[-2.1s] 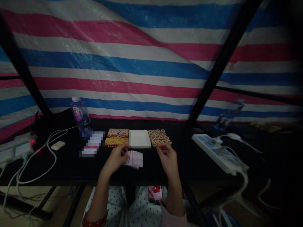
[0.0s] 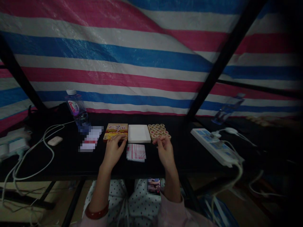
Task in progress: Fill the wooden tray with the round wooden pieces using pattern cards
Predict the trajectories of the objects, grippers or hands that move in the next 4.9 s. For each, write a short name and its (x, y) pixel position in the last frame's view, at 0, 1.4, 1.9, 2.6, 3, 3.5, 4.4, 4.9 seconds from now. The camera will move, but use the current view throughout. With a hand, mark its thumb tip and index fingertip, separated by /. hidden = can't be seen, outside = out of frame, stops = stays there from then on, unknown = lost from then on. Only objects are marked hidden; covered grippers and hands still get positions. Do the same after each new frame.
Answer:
folded white paper sheet with red grid pattern: (136, 153) (136, 153) (136, 153) (137, 156) (136, 161) (141, 140) (137, 139) (137, 139)
left hand: (125, 140)/(127, 136) (126, 139)/(127, 137) (126, 140)/(128, 137) (131, 176)/(143, 157) (131, 160)/(137, 164) (142, 138)/(143, 138) (122, 146)/(119, 134) (123, 143)/(120, 135)
right hand: (158, 138)/(158, 140) (168, 152)/(182, 169) (169, 152)/(185, 171) (165, 145)/(166, 145) (153, 146)/(146, 136) (149, 144)/(144, 139) (148, 144)/(145, 142) (147, 144)/(145, 143)

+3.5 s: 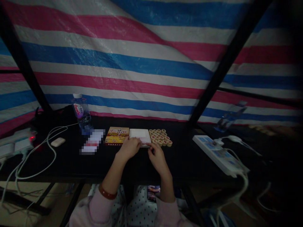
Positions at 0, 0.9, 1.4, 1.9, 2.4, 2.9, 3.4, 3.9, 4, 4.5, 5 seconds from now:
shallow white square tray: (140, 137) (140, 137) (140, 137) (140, 137) (140, 137) (140, 137) (140, 137) (137, 140) (138, 141) (139, 142) (140, 143)
round wooden chess piece: hidden (169, 143) (169, 143) (169, 143) (169, 143) (169, 143) (169, 143) (170, 143) (170, 143) (171, 142) (137, 131)
left hand: (143, 142)/(144, 142) (123, 149)/(120, 138) (124, 147)/(121, 138) (124, 147)/(122, 138) (124, 147)/(121, 138) (124, 145)/(121, 137) (144, 159)/(145, 149) (142, 154)/(143, 148) (143, 154)/(143, 150) stops
right hand: (150, 149)/(145, 144) (149, 149)/(146, 147) (148, 148)/(146, 147) (148, 149)/(146, 147) (168, 148)/(172, 139) (168, 148)/(170, 139) (167, 148)/(169, 138) (169, 145)/(169, 141) (169, 144)/(169, 142) (169, 144)/(171, 143) (139, 131)/(139, 130)

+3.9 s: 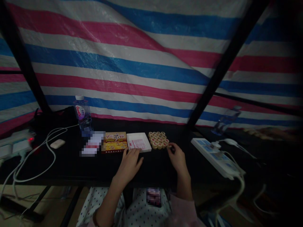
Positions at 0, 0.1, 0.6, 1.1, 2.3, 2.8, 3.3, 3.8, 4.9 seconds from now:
round wooden chess piece: (169, 146) (170, 146) (170, 145) (137, 134) (133, 139) stops
round wooden chess piece: hidden hidden hidden hidden (167, 140) (164, 142) (165, 141) (138, 137) (137, 138)
right hand: (169, 148)/(168, 144) (168, 147)/(168, 145) (169, 146)/(171, 145) (139, 134)/(139, 133) (170, 148)/(168, 144) (163, 146)/(165, 144) (165, 145)/(166, 142) (139, 140)/(138, 138) (167, 139)/(164, 136)

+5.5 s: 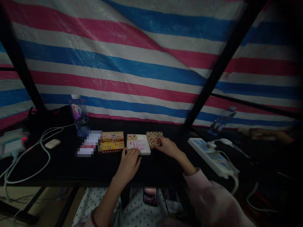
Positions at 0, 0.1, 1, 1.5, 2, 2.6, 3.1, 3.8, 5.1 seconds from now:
round wooden chess piece: (158, 143) (158, 141) (138, 137) stops
round wooden chess piece: hidden hidden hidden (153, 143) (151, 143) (131, 138) (129, 140) stops
right hand: (157, 146)/(158, 143) (157, 143)/(159, 140) (139, 138)/(139, 136) (153, 147)/(152, 144) (152, 146)/(151, 145) (132, 139)/(131, 138) (130, 140)/(129, 141) (152, 143)/(151, 140) (150, 142)/(151, 140)

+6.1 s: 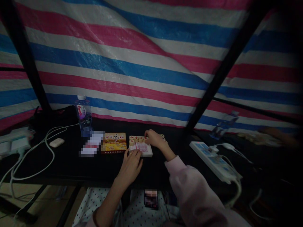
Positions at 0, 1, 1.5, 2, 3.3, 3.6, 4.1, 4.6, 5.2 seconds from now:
round wooden chess piece: hidden (155, 142) (138, 141) (137, 142) stops
round wooden chess piece: hidden hidden hidden hidden (166, 142) (165, 143) (148, 137) (144, 141) (143, 142)
right hand: (147, 140)/(146, 137) (156, 146)/(157, 143) (139, 143)/(139, 139) (139, 145)/(139, 140) (165, 147)/(165, 143) (164, 145)/(165, 144) (147, 139)/(149, 137) (145, 144)/(144, 141) (144, 146)/(142, 142)

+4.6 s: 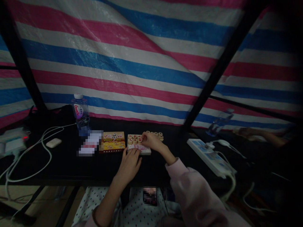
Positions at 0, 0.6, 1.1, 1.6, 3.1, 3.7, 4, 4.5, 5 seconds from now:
round wooden chess piece: hidden hidden (155, 142) (158, 141) (145, 139) (144, 142) stops
round wooden chess piece: hidden hidden hidden hidden hidden hidden (162, 138) (162, 138) (154, 136)
right hand: (143, 143)/(142, 139) (142, 144)/(141, 140) (156, 144)/(156, 141) (157, 144)/(158, 142) (147, 143)/(144, 138) (150, 137)/(149, 132) (163, 140)/(162, 136) (161, 140)/(162, 138) (154, 137)/(157, 135)

